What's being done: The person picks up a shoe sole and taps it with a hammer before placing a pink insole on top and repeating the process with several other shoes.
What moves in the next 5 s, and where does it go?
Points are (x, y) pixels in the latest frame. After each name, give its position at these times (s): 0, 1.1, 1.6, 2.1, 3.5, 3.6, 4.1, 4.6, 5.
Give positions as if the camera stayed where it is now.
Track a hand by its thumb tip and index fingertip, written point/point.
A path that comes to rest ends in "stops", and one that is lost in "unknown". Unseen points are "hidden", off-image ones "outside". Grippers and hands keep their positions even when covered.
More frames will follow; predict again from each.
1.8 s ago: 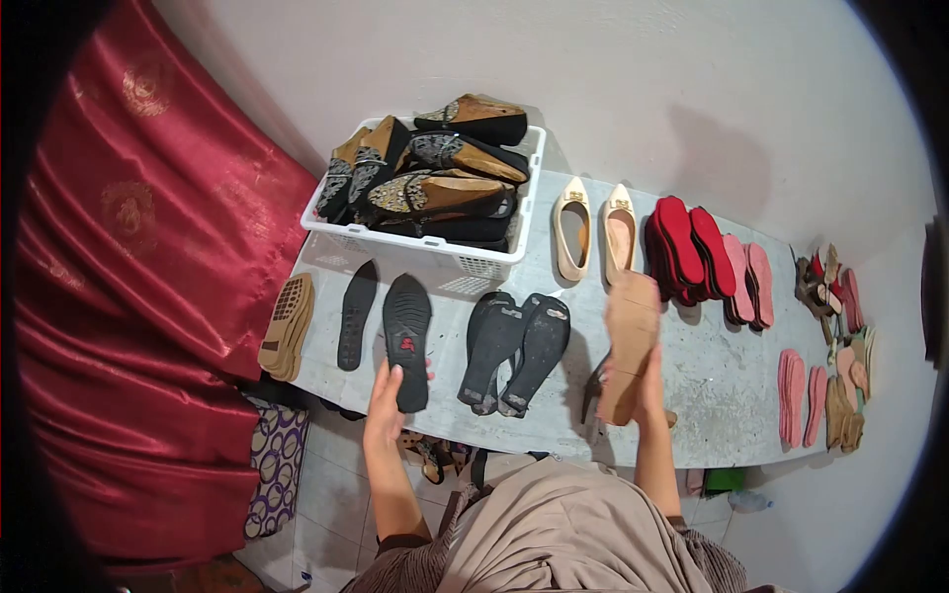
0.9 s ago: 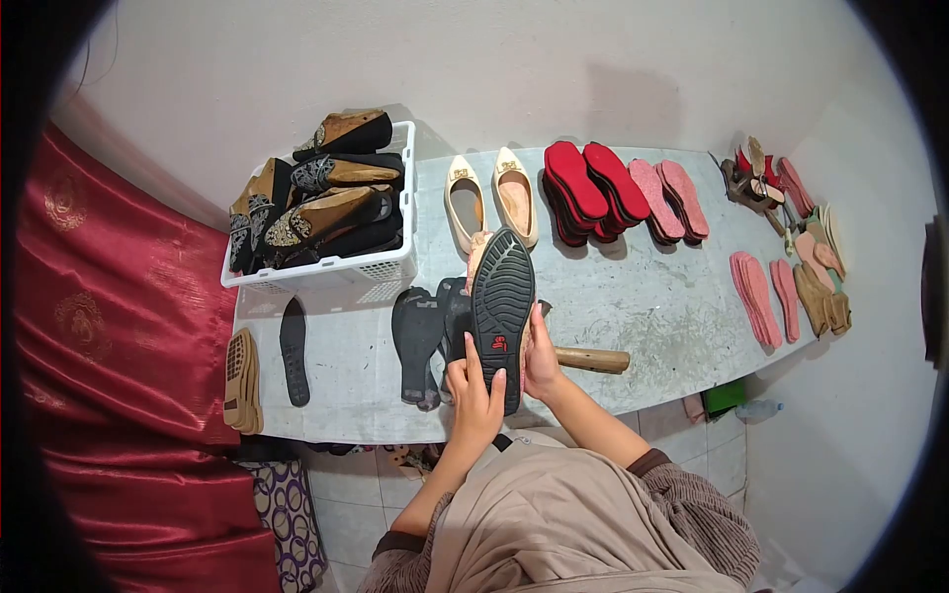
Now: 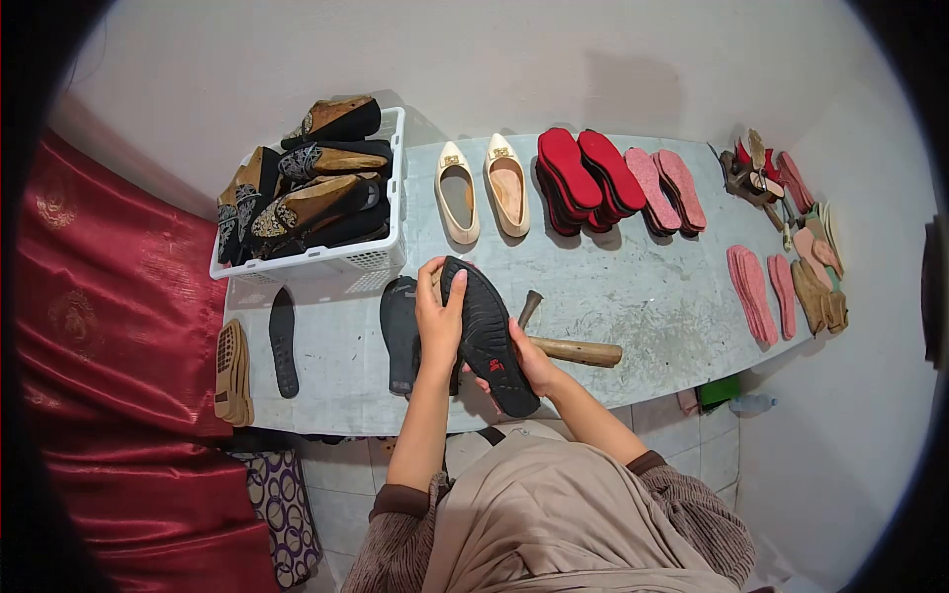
black rubber sole with red logo: (486, 335) (487, 329) (469, 331) (468, 332) (461, 338) (467, 340) (454, 340) stops
pink insole with tan underside: (466, 329) (461, 324) (456, 329) (448, 328) (445, 338) (448, 340) (434, 338) stops
hammer with wooden handle: (560, 348) (560, 348) (560, 348) (560, 348) (539, 306) (518, 300) (506, 340) (519, 307) (495, 325)
left hand: (461, 272)/(444, 260) (473, 308)/(482, 304) (444, 307)/(470, 304) (455, 317)/(481, 311) (453, 322)/(434, 306) (453, 323)/(431, 306) (445, 328)/(421, 303) stops
right hand: (516, 313)/(469, 364) (494, 333)/(490, 329) (489, 376)/(490, 382) (491, 378)/(493, 382) (493, 334)/(500, 320) (488, 333)/(493, 319) (485, 360)/(487, 349) (482, 341)/(485, 326) (486, 359)/(479, 339)

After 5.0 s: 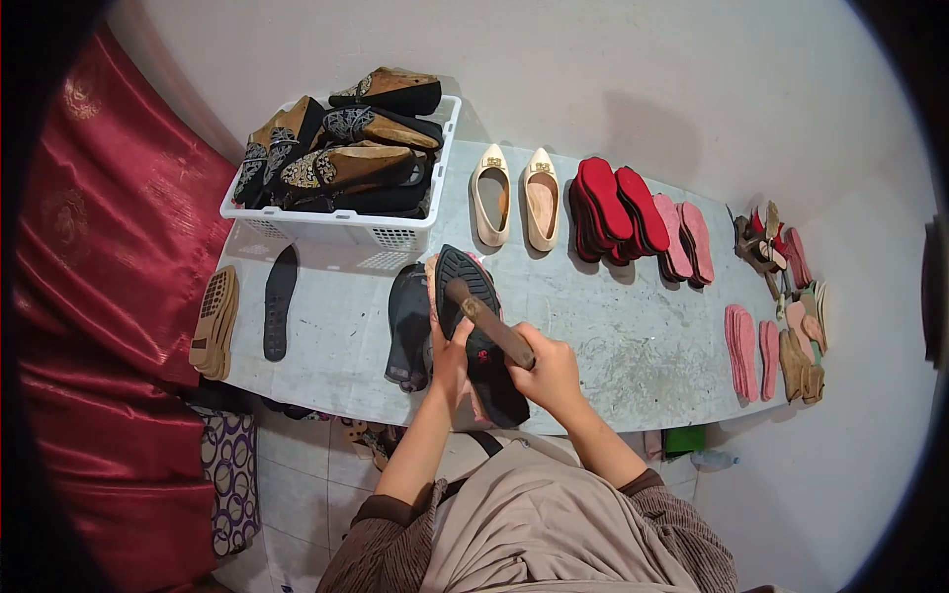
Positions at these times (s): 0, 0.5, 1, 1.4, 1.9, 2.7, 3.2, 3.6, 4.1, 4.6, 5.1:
black rubber sole with red logo: (474, 335) (477, 331) (479, 330) (466, 325) (455, 325) (426, 319) (422, 323) (431, 318) (427, 317) (429, 316) (462, 321)
pink insole with tan underside: (455, 329) (456, 328) (457, 328) (445, 323) (437, 325) (411, 328) (406, 330) (411, 323) (406, 320) (406, 316) (437, 314)
hammer with wooden handle: (500, 332) (504, 354) (525, 314) (532, 338) (522, 362) (533, 377) (530, 376) (528, 373) (526, 380) (524, 384) (516, 353)
left hand: (467, 318)/(448, 299) (471, 320)/(450, 299) (470, 315)/(447, 294) (451, 308)/(422, 289) (438, 310)/(415, 301) (401, 310)/(429, 295) (385, 312)/(427, 288) (388, 319)/(429, 286) (386, 319)/(440, 289) (407, 311)/(450, 300) (438, 314)/(480, 318)
right hand: (512, 359)/(511, 338) (518, 377)/(516, 356) (522, 335)/(528, 321) (524, 358)/(527, 345) (522, 383)/(522, 366) (532, 398)/(530, 387) (539, 401)/(537, 390) (537, 403)/(536, 389) (533, 404)/(534, 387) (536, 410)/(536, 397) (525, 373)/(528, 358)

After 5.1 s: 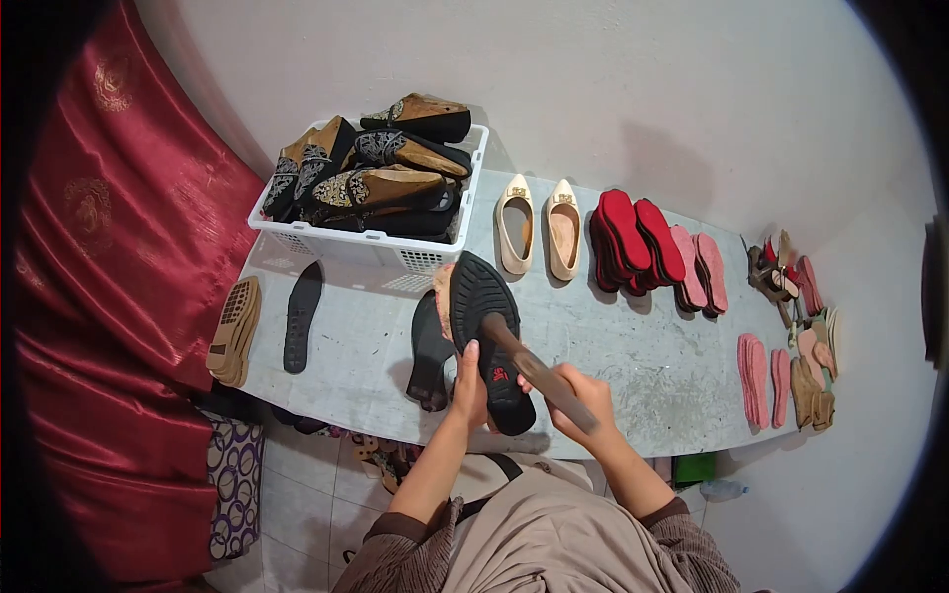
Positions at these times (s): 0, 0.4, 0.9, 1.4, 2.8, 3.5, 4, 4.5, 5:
black rubber sole with red logo: (489, 342) (480, 345) (485, 344) (489, 348) (439, 340) (467, 340) (496, 341) (467, 338) (503, 348)
pink insole with tan underside: (466, 335) (455, 341) (457, 339) (461, 342) (418, 344) (444, 339) (468, 332) (443, 335) (476, 339)
hammer with wooden handle: (540, 375) (527, 353) (515, 375) (507, 328) (555, 433) (542, 400) (553, 306) (522, 396) (571, 338)
left hand: (467, 334)/(507, 341) (485, 339)/(503, 343) (482, 346)/(497, 344) (474, 341)/(503, 343) (398, 344)/(451, 328) (432, 337)/(498, 333) (456, 339)/(519, 343) (428, 333)/(493, 340) (472, 345)/(518, 349)
right hand: (548, 395)/(551, 380) (527, 380)/(531, 362) (522, 391)/(527, 371) (530, 348)/(525, 341) (556, 450)/(555, 436) (566, 409)/(562, 397) (548, 327)/(551, 312) (550, 418)/(546, 407) (553, 345)/(558, 335)

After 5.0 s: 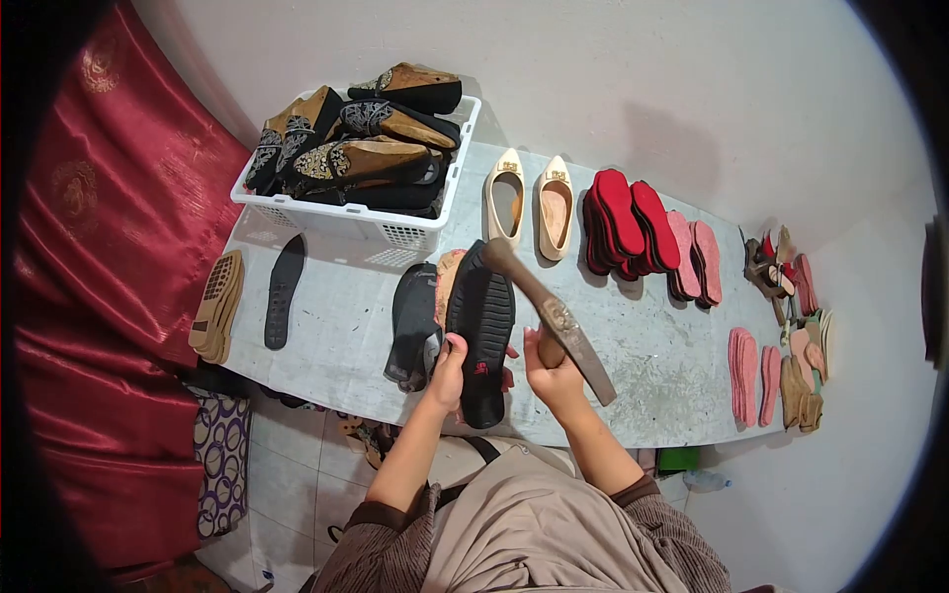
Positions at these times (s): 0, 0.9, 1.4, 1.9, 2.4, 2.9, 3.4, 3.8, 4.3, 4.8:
black rubber sole with red logo: (480, 332) (479, 332) (475, 326) (496, 326) (517, 333) (565, 319) (590, 329) (598, 328) (545, 325) (497, 353)
pink insole with tan underside: (452, 322) (451, 319) (447, 319) (472, 333) (497, 345) (543, 324) (567, 321) (574, 322) (523, 329) (473, 360)
hammer with wooden handle: (553, 326) (540, 308) (526, 385) (574, 425) (614, 438) (627, 406) (635, 358) (631, 360) (616, 422) (568, 367)
left hand: (448, 329)/(498, 333) (443, 327)/(500, 334) (438, 325)/(496, 333) (453, 336)/(520, 316) (473, 349)/(528, 312) (521, 326)/(582, 314) (558, 333)/(588, 327) (568, 327)/(606, 323) (505, 328)/(568, 323) (488, 347)/(502, 337)
right hand: (533, 332)/(539, 322) (534, 333)/(539, 321) (539, 402)/(542, 396) (585, 438)/(593, 425) (626, 447)/(631, 434) (636, 422)/(642, 406) (634, 380)/(640, 359) (634, 378)/(638, 368) (636, 423)/(637, 420) (567, 377)/(585, 371)

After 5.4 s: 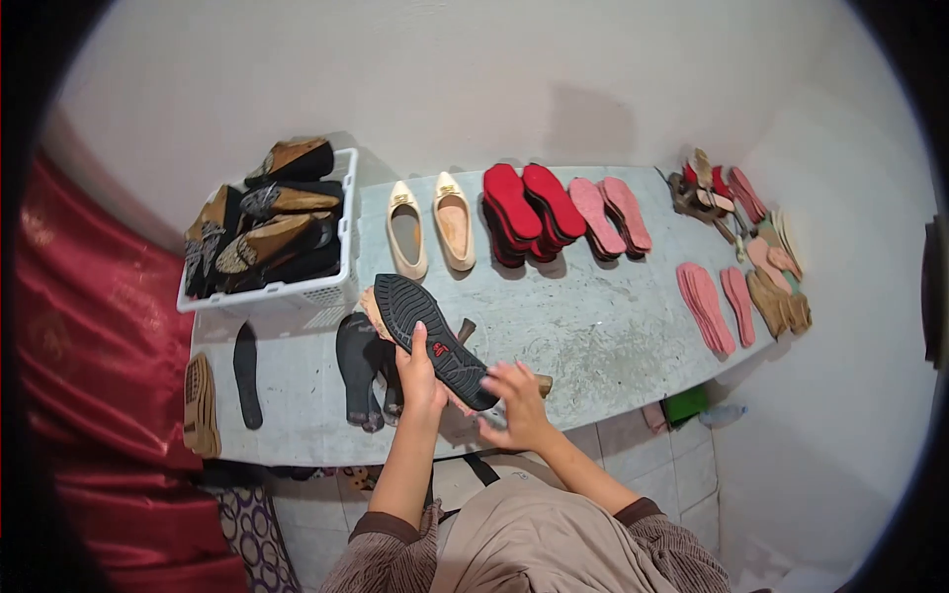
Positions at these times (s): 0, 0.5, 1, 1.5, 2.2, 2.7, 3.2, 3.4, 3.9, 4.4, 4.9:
black rubber sole with red logo: (430, 337) (550, 320) (633, 297) (686, 259) (680, 205) hidden hidden hidden hidden hidden hidden
pink insole with tan underside: (409, 342) (530, 323) (615, 302) (674, 273) (671, 218) (624, 208) (599, 221) stops
left hand: (421, 325)/(424, 318) (546, 307)/(508, 277) (623, 270)/(610, 254) (659, 244)/(647, 218) (647, 182)/(638, 170) (611, 170)/(596, 162) (579, 186)/(572, 176) (583, 182)/(579, 174) (592, 193)/(588, 183) (651, 240)/(650, 231) (652, 339)/(653, 335)
right hand: (486, 413)/(495, 372) (559, 401)/(561, 382) (639, 369)/(640, 353) (713, 318)/(714, 297) (703, 244)/(700, 239) (652, 233)/(649, 231) (617, 246)/(621, 232) (616, 243)/(622, 228) (616, 246)/(619, 230) (686, 273)/(691, 257) (741, 329)/(754, 321)

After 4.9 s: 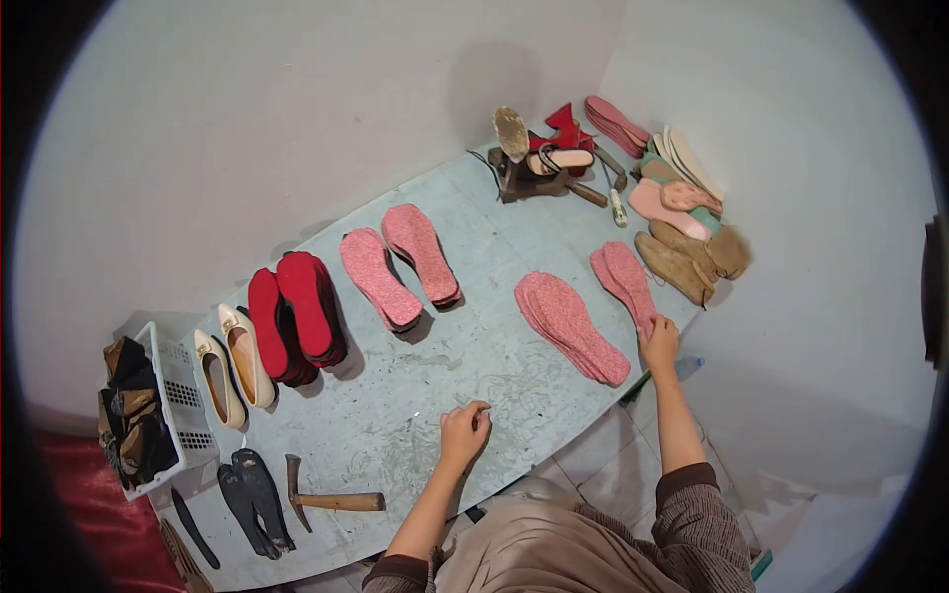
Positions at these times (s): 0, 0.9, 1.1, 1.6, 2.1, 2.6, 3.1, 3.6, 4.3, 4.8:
pink insole with tan underside: (629, 288) (479, 334) (349, 402) (261, 480) (221, 484) (236, 494) (260, 478) (273, 459) (312, 463) (314, 489)
black rubber sole with red logo: (193, 528) (193, 528) (193, 528) (186, 527) (198, 536) (200, 535) (246, 500) (255, 484) (309, 485) (316, 511)
left hand: (486, 416)/(486, 410) (376, 475)/(382, 468) (312, 511)/(317, 503) (204, 542)/(191, 541) (198, 546)/(200, 543) (197, 562)/(190, 542) (242, 547)/(244, 533) (260, 539)/(236, 513) (256, 501)/(262, 466) (252, 514)/(282, 474)
right hand: (639, 330)/(656, 311) (497, 409)/(510, 373) (383, 472)/(383, 449) (264, 527)/(262, 519) (220, 530)/(223, 522) (238, 520)/(235, 531) (259, 518)/(244, 524) (276, 511)/(261, 509) (333, 485)/(321, 525) (332, 525)/(345, 545)

